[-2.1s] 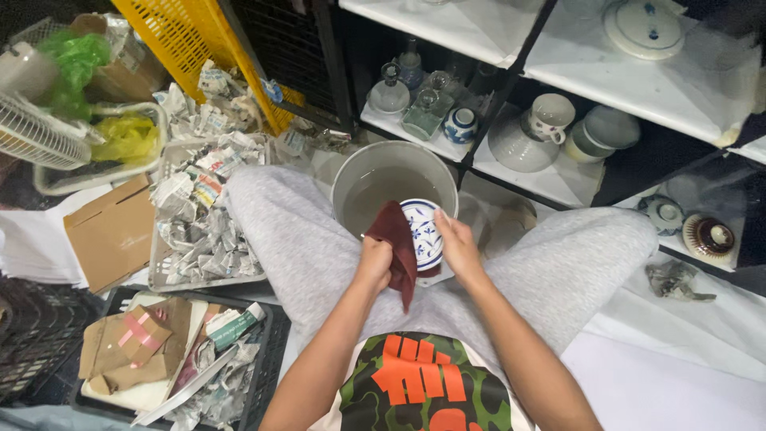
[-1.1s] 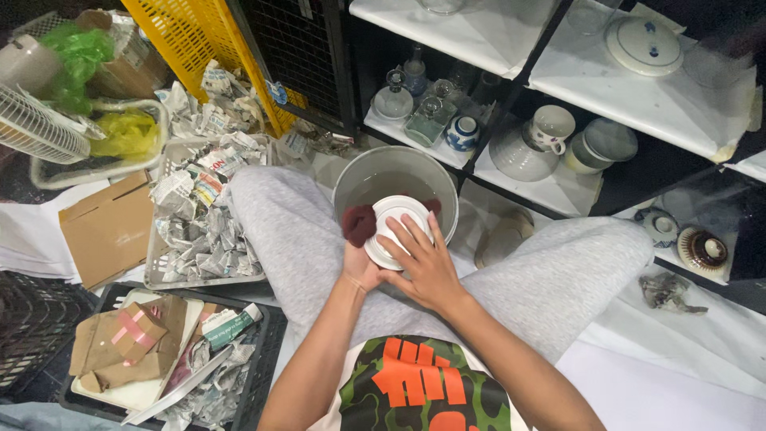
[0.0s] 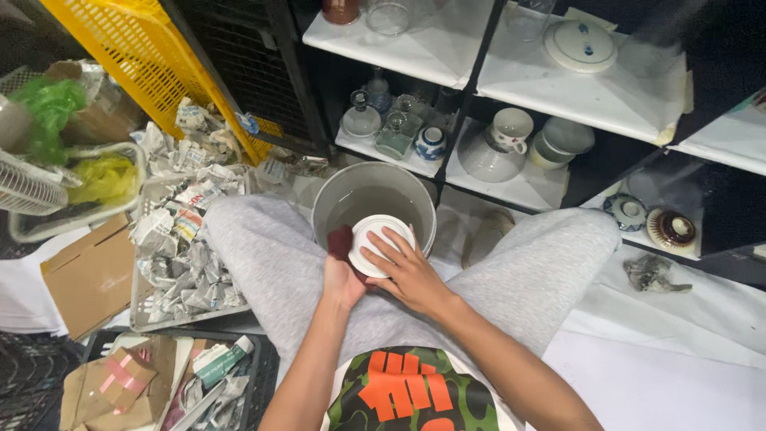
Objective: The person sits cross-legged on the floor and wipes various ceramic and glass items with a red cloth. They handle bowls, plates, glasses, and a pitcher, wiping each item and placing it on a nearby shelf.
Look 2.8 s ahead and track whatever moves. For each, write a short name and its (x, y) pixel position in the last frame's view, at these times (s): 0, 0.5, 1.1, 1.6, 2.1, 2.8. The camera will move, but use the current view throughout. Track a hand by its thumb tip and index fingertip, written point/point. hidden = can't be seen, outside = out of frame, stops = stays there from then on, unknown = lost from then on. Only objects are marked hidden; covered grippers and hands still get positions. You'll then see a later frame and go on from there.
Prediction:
dark red cloth: (341, 243) (353, 247) (350, 238) (377, 282) (387, 282) (394, 272)
small blue-patterned white plate: (381, 245) (390, 241) (385, 249) (399, 257) (466, 199) (593, 30)
left hand: (342, 230)/(364, 224) (358, 235)/(369, 230) (348, 234)/(365, 222) (369, 243)/(384, 242) (380, 251)/(403, 257) (398, 277)/(403, 271)
right hand: (371, 285)/(362, 251) (377, 277)/(372, 245) (374, 290)/(366, 255) (400, 287)/(390, 257) (497, 209)/(493, 198) (594, 59)/(610, 48)

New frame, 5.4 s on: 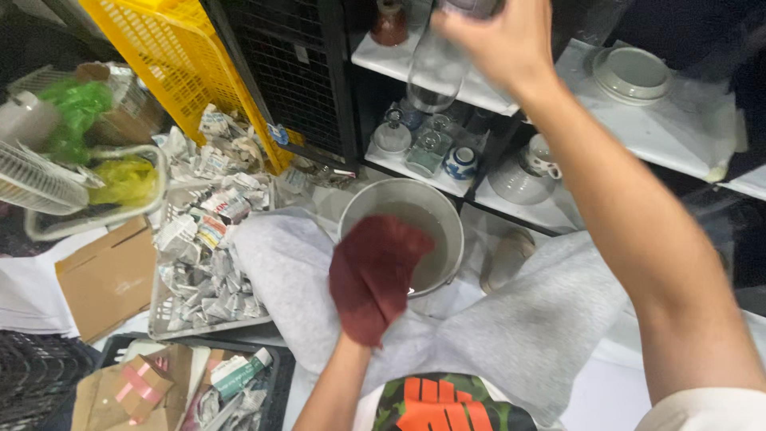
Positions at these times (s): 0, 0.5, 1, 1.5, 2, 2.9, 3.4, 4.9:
dark red cloth: (373, 273) (414, 277) (384, 279) (375, 282) (375, 283) (379, 271) (374, 283) (388, 278)
tall clear beer glass: hidden (427, 220) (383, 242) (392, 256) (407, 270) (438, 232) (377, 237) (392, 241)
left hand: (371, 267)/(382, 247) (434, 256)/(444, 238) (388, 247)/(410, 241) (376, 245)/(397, 235) (382, 248)/(404, 239) (377, 252)/(388, 243) (406, 250)/(409, 239) (416, 255)/(429, 245)

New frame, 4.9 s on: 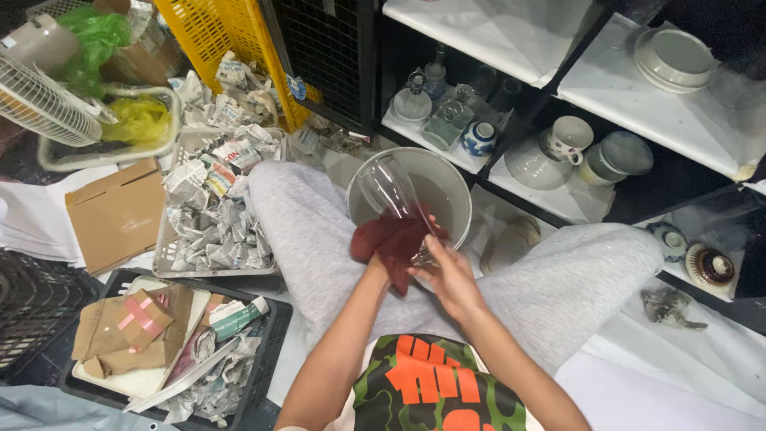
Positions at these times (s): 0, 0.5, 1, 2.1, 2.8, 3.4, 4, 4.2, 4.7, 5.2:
dark red cloth: (389, 244) (379, 230) (397, 253) (384, 223) (448, 230) (450, 245) (454, 318) (456, 323) (437, 270) (455, 313)
tall clear beer glass: (397, 206) (420, 225) (452, 240) (475, 234) (480, 228) (473, 247) (497, 271) (502, 273) (473, 258) (499, 263)
left hand: (420, 225)/(434, 216) (386, 209)/(395, 195) (415, 251)/(430, 243) (420, 226)/(415, 213) (456, 247)/(455, 231) (438, 291)/(465, 265) (466, 320)/(482, 286) (482, 320)/(486, 301) (442, 302)/(444, 291) (480, 285)/(480, 279)
right hand: (430, 241)/(424, 230) (437, 256)/(458, 225) (493, 240)/(493, 219) (528, 237)/(527, 212) (541, 227)/(515, 221) (532, 228)/(506, 220) (556, 258)/(530, 223) (557, 256)/(527, 222) (531, 226)/(501, 222) (558, 242)/(529, 221)

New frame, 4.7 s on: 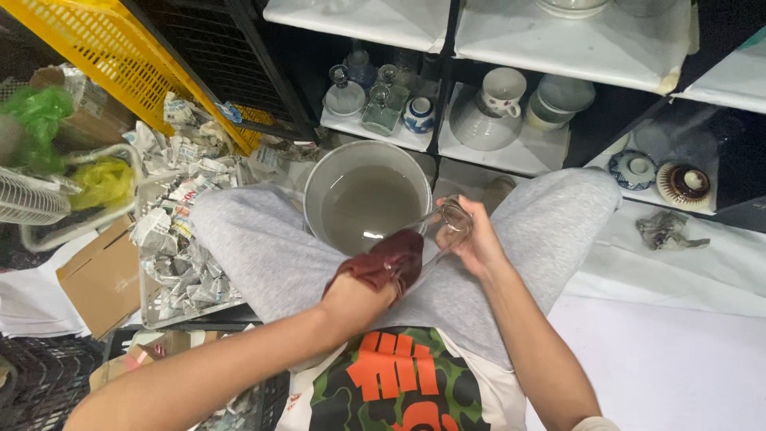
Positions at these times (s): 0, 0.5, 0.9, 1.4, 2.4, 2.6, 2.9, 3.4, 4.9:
dark red cloth: (383, 266) (390, 308) (386, 311) (349, 323) (324, 229) (376, 259) (372, 252) (397, 263) (382, 277)
tall clear beer glass: (416, 245) (429, 246) (416, 271) (424, 298) (391, 246) (394, 230) (403, 205) (392, 250) outside
left hand: (395, 296)/(393, 285) (404, 275)/(413, 267) (410, 329)/(404, 310) (335, 277)/(385, 285) (310, 229)/(339, 227) (334, 247)/(372, 225) (373, 260)/(400, 239) (367, 239)/(400, 237) (378, 251)/(394, 249)
right hand: (465, 199)/(440, 202) (481, 211)/(455, 195) (453, 212)/(437, 219) (471, 329)/(476, 278) (419, 303)/(389, 268) (398, 296)/(428, 244) (410, 278)/(435, 231) (388, 296)/(426, 241) outside

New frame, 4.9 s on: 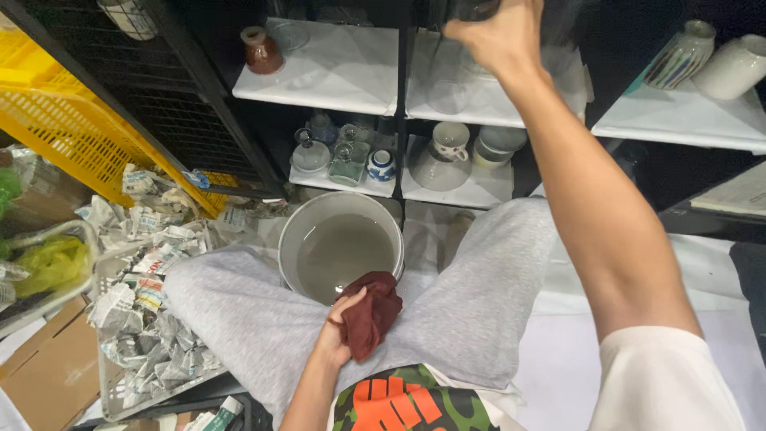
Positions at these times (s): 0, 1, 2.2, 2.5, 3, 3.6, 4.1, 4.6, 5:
dark red cloth: (370, 312) (333, 298) (332, 319) (342, 304) (358, 309) (332, 285) (338, 305) (330, 316) (344, 308)
tall clear beer glass: (286, 24) (286, 24) (336, 135) (400, 232) (351, 267) (317, 260) (311, 257) (315, 284) (290, 272)
left hand: (363, 288)/(378, 284) (305, 299)/(330, 279) (301, 317)/(324, 298) (305, 305)/(323, 286) (341, 298)/(357, 266) (345, 304)/(332, 267) (346, 315)/(337, 275) (314, 326)/(340, 277) (308, 315)/(309, 278)
right hand: (456, 28)/outside (277, 22)/outside (312, 155)/(339, 91) (386, 228)/(419, 193) (376, 285)/(393, 244) (354, 337)/(373, 285) (366, 329)/(353, 309) (391, 365)/(391, 296) (405, 337)/(401, 315)

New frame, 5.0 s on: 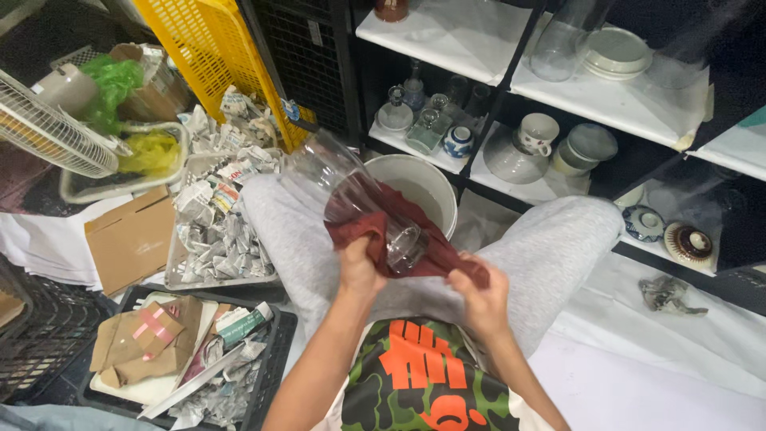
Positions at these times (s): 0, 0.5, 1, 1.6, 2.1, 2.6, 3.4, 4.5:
dark red cloth: (401, 237) (393, 235) (390, 239) (397, 242) (395, 249) (385, 231) (387, 248) (403, 320)
tall clear beer glass: (356, 200) (367, 206) (366, 197) (389, 214) (399, 217) (400, 237) (427, 262) (456, 308)
left hand: (368, 234)/(375, 206) (397, 251)/(400, 234) (397, 232)/(403, 225) (408, 250)/(412, 248) (414, 258)/(412, 244) (378, 241)/(380, 208) (401, 273)/(412, 256) (389, 340)/(429, 302)
right hand: (452, 275)/(452, 257) (415, 272)/(430, 266) (425, 263)/(420, 234) (432, 267)/(458, 238) (419, 275)/(443, 239) (448, 255)/(421, 251) (456, 286)/(457, 257) (485, 349)/(505, 308)

